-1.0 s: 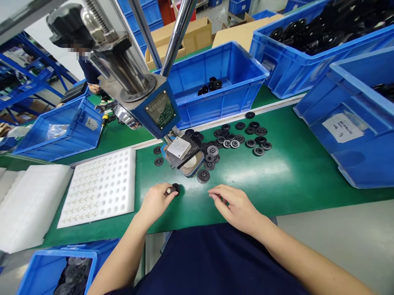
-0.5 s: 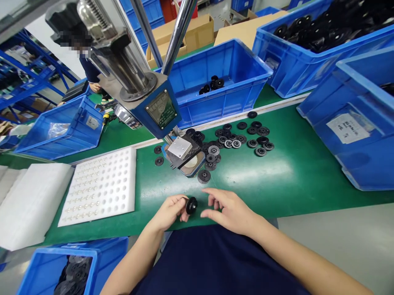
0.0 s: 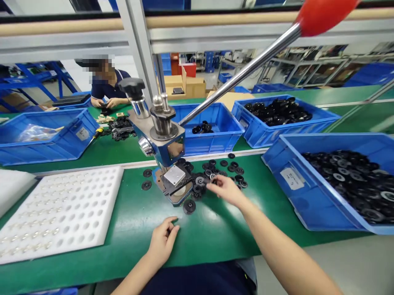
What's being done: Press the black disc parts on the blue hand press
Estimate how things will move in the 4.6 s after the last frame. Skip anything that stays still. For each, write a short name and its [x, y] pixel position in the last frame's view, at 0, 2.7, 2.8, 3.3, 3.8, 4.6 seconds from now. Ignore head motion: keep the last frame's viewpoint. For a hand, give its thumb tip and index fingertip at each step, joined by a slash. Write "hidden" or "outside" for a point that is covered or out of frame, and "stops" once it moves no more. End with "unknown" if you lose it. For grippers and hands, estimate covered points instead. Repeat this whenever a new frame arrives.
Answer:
flat black disc: hidden hidden hidden hidden [220, 177] [229, 183]
left hand: [180, 227]/[178, 221] [173, 225]/[184, 214] [173, 223]/[184, 214] [105, 220]/[106, 214] [50, 230]/[52, 230] [82, 210]/[85, 218]
right hand: [205, 185]/[209, 185] [175, 239]/[171, 246] [174, 242]/[169, 243] [215, 184]/[218, 173] [215, 178]/[215, 174] [222, 182]/[223, 183]

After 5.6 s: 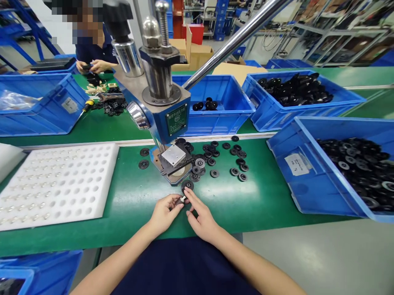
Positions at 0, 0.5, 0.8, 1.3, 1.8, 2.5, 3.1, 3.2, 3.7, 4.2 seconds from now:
short metal shaft: [180, 200] [179, 202] [180, 202] [179, 202] [179, 202] [178, 195] [170, 193] [172, 195] [177, 200] hidden
flat black disc: [186, 199] [185, 200] [185, 199] [183, 200] [184, 201] [179, 195] [170, 194] [173, 196] [177, 200] [176, 204]
black disc with ring hub: [214, 174] [214, 174] [214, 174] [214, 174] [214, 174] [214, 174] [195, 198] [195, 199] [195, 198] [182, 203]
left hand: [182, 204]/[183, 200] [181, 205]/[183, 200] [180, 204]/[183, 200] [179, 205]/[182, 200] [180, 205]/[183, 200] [178, 200]/[179, 197] [176, 199]/[174, 194] [178, 201]/[176, 196] [178, 204]/[180, 204] [177, 205]/[182, 202]
right hand: [190, 210]/[185, 191] [187, 218]/[184, 193] [184, 220]/[185, 194] [181, 227]/[184, 195] [181, 224]/[184, 195] [199, 195]/[200, 177] [196, 200]/[193, 192] [192, 203]/[194, 191] [191, 203]/[193, 195] [177, 211]/[176, 198]

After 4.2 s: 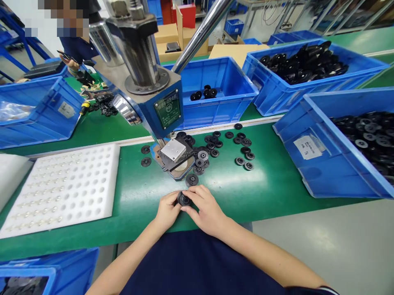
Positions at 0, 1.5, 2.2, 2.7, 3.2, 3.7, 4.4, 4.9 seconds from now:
short metal shaft: hidden hidden hidden hidden [176, 198] [140, 163] [145, 143] [145, 146]
flat black disc: [182, 199] [180, 199] [182, 198] [181, 198] [184, 196] [154, 166] [157, 149] [154, 153]
black disc with ring hub: [185, 199] [183, 198] [186, 197] [184, 196] [188, 193] [158, 167] [160, 149] [157, 154]
left hand: [183, 199]/[188, 197] [182, 198]/[188, 196] [181, 198]/[188, 197] [181, 199]/[188, 197] [185, 200]/[179, 196] [138, 162]/[141, 158] [159, 142]/[153, 138] [158, 148]/[155, 146]
right hand: [183, 206]/[180, 193] [181, 204]/[178, 191] [181, 202]/[180, 190] [180, 202]/[179, 189] [198, 185]/[192, 180] [181, 181]/[186, 152] [174, 179]/[183, 157] [179, 177]/[186, 157]

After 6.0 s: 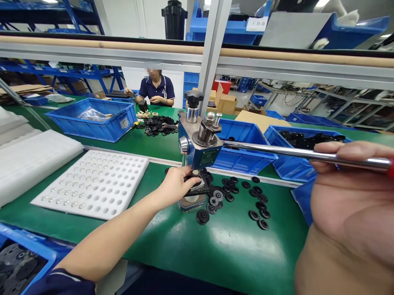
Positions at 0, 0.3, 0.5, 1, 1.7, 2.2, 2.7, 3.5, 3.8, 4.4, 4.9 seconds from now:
short metal shaft: hidden hidden hidden hidden hidden hidden hidden hidden hidden [182, 171] [171, 200]
flat black disc: [190, 176] [190, 176] [190, 178] [189, 177] [189, 177] [190, 177] [192, 177] [191, 178] [190, 178] [186, 177] [171, 201]
black disc with ring hub: hidden hidden hidden hidden hidden hidden hidden hidden hidden [188, 179] [171, 200]
steel press lever with red knob: [308, 167] [303, 186] [301, 185] [281, 194] [261, 192] [254, 193] [252, 190] [247, 189] [246, 188] [270, 196] [290, 129]
left hand: [199, 179]/[200, 175] [200, 179]/[201, 175] [200, 178]/[201, 176] [199, 178]/[201, 178] [198, 178]/[197, 178] [198, 179]/[197, 177] [200, 180]/[195, 179] [200, 179]/[194, 177] [200, 178]/[195, 175] [191, 174]/[184, 173] [172, 197]/[167, 205]

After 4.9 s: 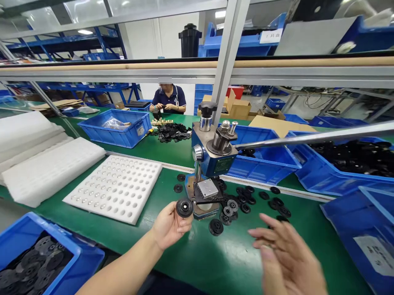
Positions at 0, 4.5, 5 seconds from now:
short metal shaft: [185, 207] [203, 265] hidden
flat black disc: [184, 208] [211, 266] hidden
black disc with ring hub: [185, 207] [214, 267] hidden
left hand: [185, 204]/[181, 211] [208, 272]/[206, 271] [177, 231]/[176, 216]

